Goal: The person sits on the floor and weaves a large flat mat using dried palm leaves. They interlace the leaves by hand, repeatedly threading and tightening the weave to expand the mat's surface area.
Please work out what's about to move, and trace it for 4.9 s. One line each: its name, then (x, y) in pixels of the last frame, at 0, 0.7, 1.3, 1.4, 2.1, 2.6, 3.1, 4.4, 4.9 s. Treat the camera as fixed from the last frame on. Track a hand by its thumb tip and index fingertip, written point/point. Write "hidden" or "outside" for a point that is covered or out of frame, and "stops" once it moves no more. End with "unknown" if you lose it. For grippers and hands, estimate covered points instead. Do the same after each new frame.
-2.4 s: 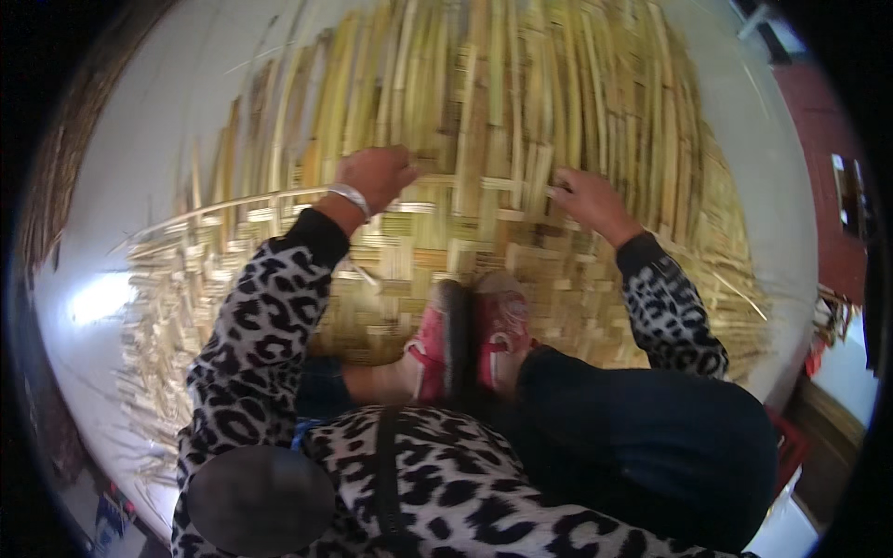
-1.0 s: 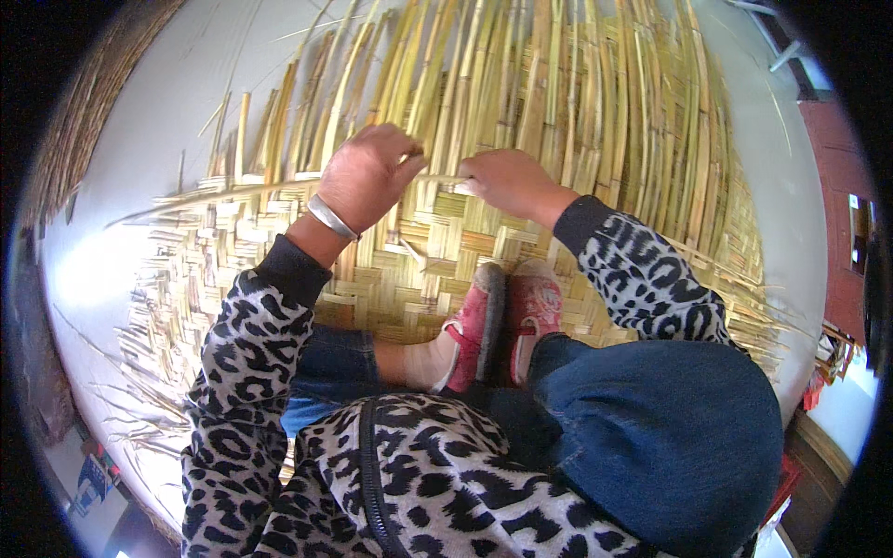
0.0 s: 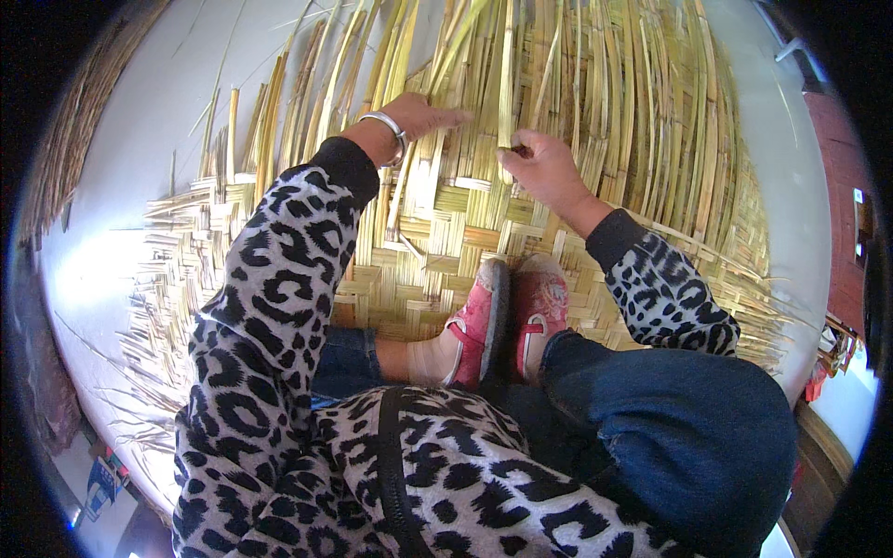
long pale palm leaf strip: (507, 70) (521, 75) (439, 48) (399, 59) (277, 118) (248, 172) (326, 60) (407, 46) (411, 47)
bunch of yellow-green palm leaf strips: (449, 49) (480, 51) (460, 36) (434, 55) (476, 79) (383, 68) hidden hidden hidden
bunch of narrow palm leaf strips: hidden hidden hidden hidden hidden (336, 78) (346, 49) (351, 49) (378, 47)
left hand: (471, 119)/(433, 125) (479, 127)/(458, 127) (433, 115)/(436, 111) (395, 109)/(409, 111) (392, 170)/(394, 171) (317, 159)/(312, 162) (349, 106)/(350, 109) (380, 109)/(375, 102) (381, 119)/(383, 115)
right hand: (499, 154)/(510, 158) (499, 149)/(509, 156) (491, 166)/(489, 157) (497, 169)/(491, 155) (499, 216)/(490, 198) (419, 171)/(403, 154) (373, 151)/(391, 146) (391, 140)/(397, 138) (394, 144)/(399, 147)

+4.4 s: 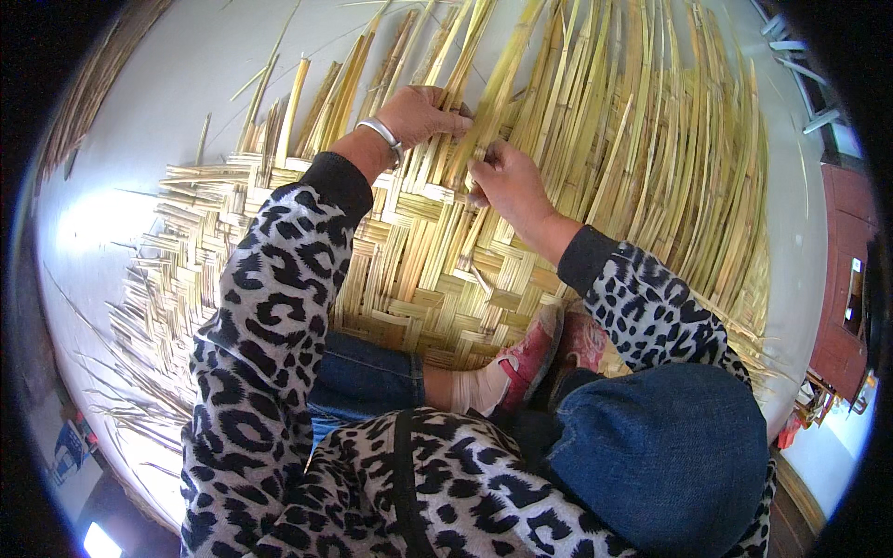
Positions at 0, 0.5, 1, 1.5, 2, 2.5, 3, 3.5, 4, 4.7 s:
long pale palm leaf strip: (508, 70) (515, 74) (518, 77) (337, 67) (286, 153) (283, 146) (359, 73) (369, 72) (371, 62) (379, 70)
bunch of narrow palm leaf strips: (460, 59) (471, 60) (460, 63) (422, 63) (422, 63) (422, 63) (422, 63) hidden hidden hidden
golden palm leaf strip: hidden hidden hidden hidden (343, 89) (343, 89) (343, 89) (340, 95) (342, 93) (342, 66)
left hand: (468, 129)/(459, 118) (450, 133)/(451, 128) (469, 127)/(455, 121) (416, 104)/(420, 87) (363, 161)/(366, 153) (309, 154)/(314, 146) (354, 122)/(343, 113) (351, 127)/(337, 126) (338, 137)/(322, 132) (352, 132)/(359, 126)
right hand: (472, 163)/(473, 161) (476, 170)/(478, 172) (476, 165)/(479, 167) (464, 180)/(469, 163) (475, 208)/(464, 183) (400, 176)/(396, 158) (391, 156)/(404, 154) (390, 156)/(408, 157) (395, 157)/(408, 158) (398, 157)/(414, 161)

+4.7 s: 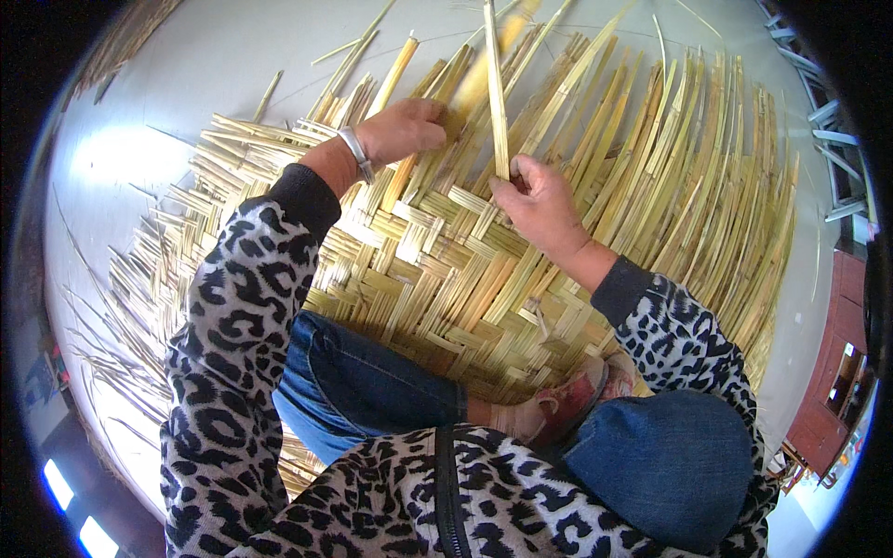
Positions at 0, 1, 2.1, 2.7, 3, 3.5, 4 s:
long pale palm leaf strip: (497, 86) (367, 72) (378, 76) (392, 63) (395, 65) (428, 73) (442, 77)
golden palm leaf strip: (481, 73) (441, 72) stops
short wide palm leaf strip: (393, 77) (393, 77) (390, 84) (421, 76) (416, 64) (387, 71) (404, 74)
left hand: (449, 141)/(453, 136) (409, 95)/(413, 85) (378, 111)/(385, 99) (403, 108)/(392, 105) (406, 130)/(392, 120) (408, 121)/(382, 129) (408, 128)/(387, 123)
right hand: (494, 183)/(506, 190) (488, 179)/(490, 162) (397, 133)/(415, 133) (398, 130)/(408, 131) (399, 134)/(410, 133) (414, 123)/(418, 130) (421, 121)/(424, 126)

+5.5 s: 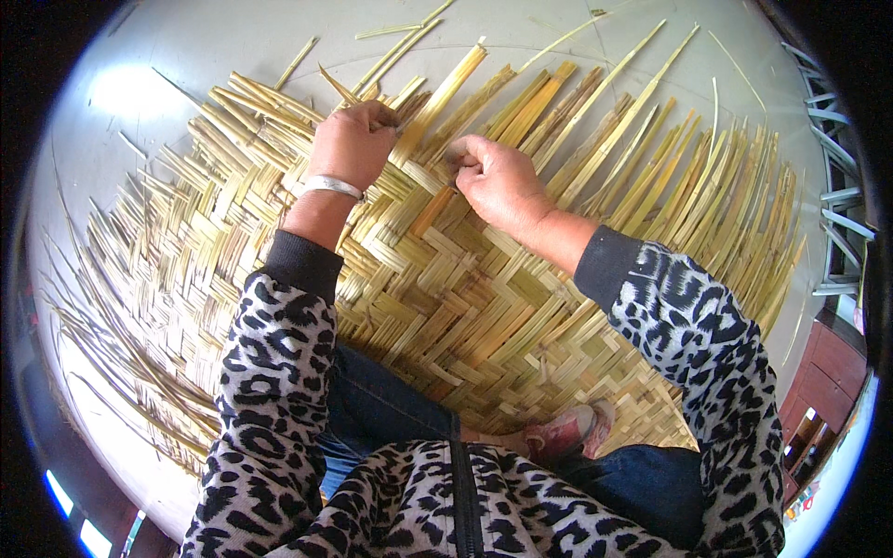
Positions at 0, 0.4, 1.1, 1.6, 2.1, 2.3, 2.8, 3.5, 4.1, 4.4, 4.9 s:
long pale palm leaf strip: (366, 114) (366, 105) (347, 105) (349, 112) (338, 111) hidden hidden hidden hidden hidden hidden
long tapered palm leaf strip: hidden hidden hidden hidden hidden hidden (688, 425) (707, 371) (712, 329) stops
left hand: (393, 128)/(390, 118) (380, 112)/(387, 104) (339, 86)/(347, 76) (338, 98)/(340, 84) (405, 179)/(368, 147) (388, 179)/(370, 145) (594, 306)/(604, 284) (667, 382)/(660, 370) (666, 370)/(654, 367) (665, 369)/(654, 366) (665, 369)/(658, 360)
right hand: (468, 170)/(456, 159) (469, 178)/(454, 157) (458, 206)/(441, 174) (438, 231)/(433, 186) (563, 358)/(552, 322) (655, 393)/(661, 369) (675, 404)/(667, 395) (697, 395)/(687, 379) (689, 362)/(688, 354) (679, 361)/(684, 353) (693, 370)/(686, 363)

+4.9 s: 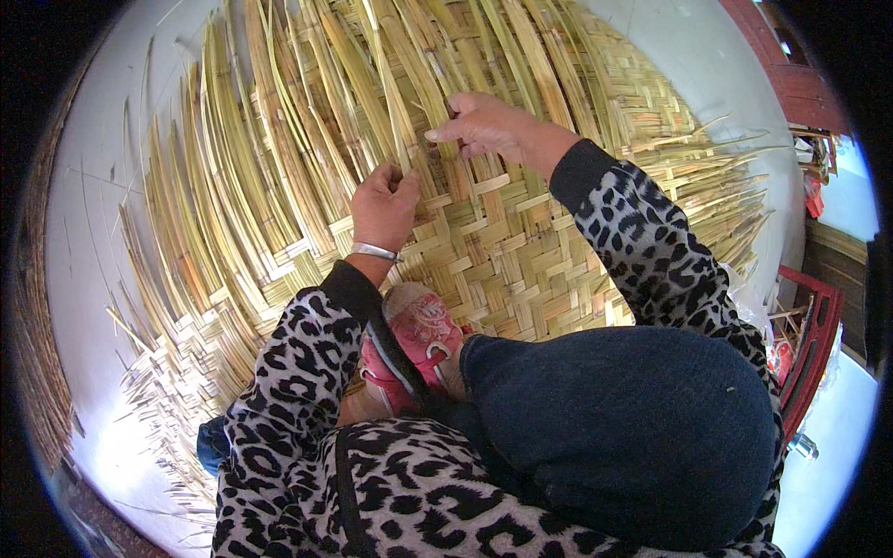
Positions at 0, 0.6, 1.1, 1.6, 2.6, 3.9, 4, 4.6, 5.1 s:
long tapered palm leaf strip: (389, 86) (391, 86) (392, 89) (387, 82) (525, 87) (522, 60) (541, 78) (602, 143) (582, 155)
left hand: (414, 173)/(407, 175) (416, 171)/(407, 185) (417, 170)/(405, 182) (420, 175)/(411, 167) (434, 189)/(429, 172) (428, 179)/(422, 168) (426, 177)/(419, 167) (434, 195)/(426, 187) (454, 172)/(441, 166)
right hand: (427, 132)/(435, 130) (429, 152)/(429, 147) (431, 159)/(436, 146) (421, 111)/(420, 118) (466, 159)/(464, 154) (453, 122)/(461, 130) (464, 132)/(474, 139) (505, 164)/(509, 169) (478, 206)/(490, 200)

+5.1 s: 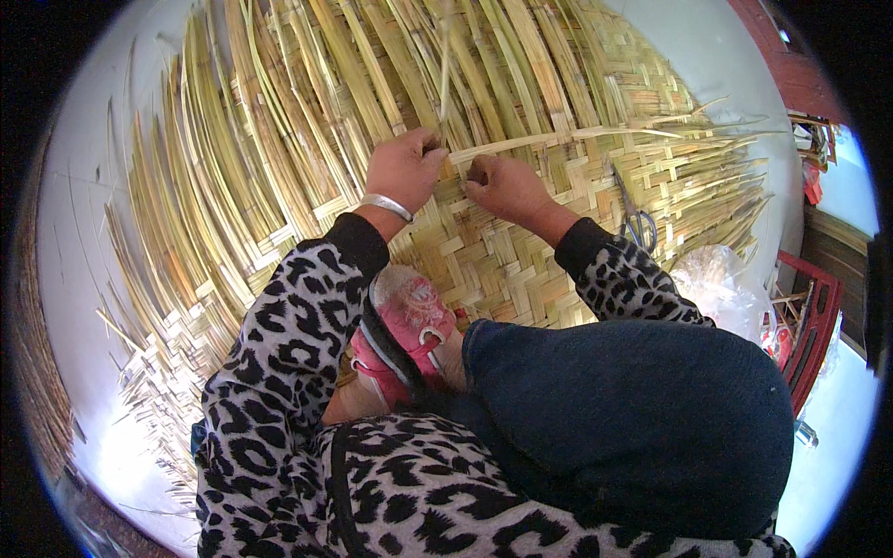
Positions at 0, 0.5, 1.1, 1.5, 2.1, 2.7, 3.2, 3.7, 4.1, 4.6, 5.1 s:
left hand: (442, 150)/(429, 145) (425, 125)/(406, 122) (436, 117)/(427, 119) (388, 81)/(383, 80) (332, 208)/(343, 207) (334, 259)/(352, 247) (361, 250)/(380, 242) (339, 256)/(350, 243) (322, 278)/(328, 261) (328, 275)/(332, 259) (329, 274)/(334, 258)
right hand: (469, 186)/(482, 180) (463, 223)/(478, 211) (467, 225)/(480, 216) (437, 206)/(447, 193) (409, 207)/(424, 191) (377, 191)/(394, 173) (361, 226)/(377, 207) (366, 222)/(375, 203) (358, 230)/(375, 209) (353, 231)/(374, 209) (350, 229)/(373, 207)

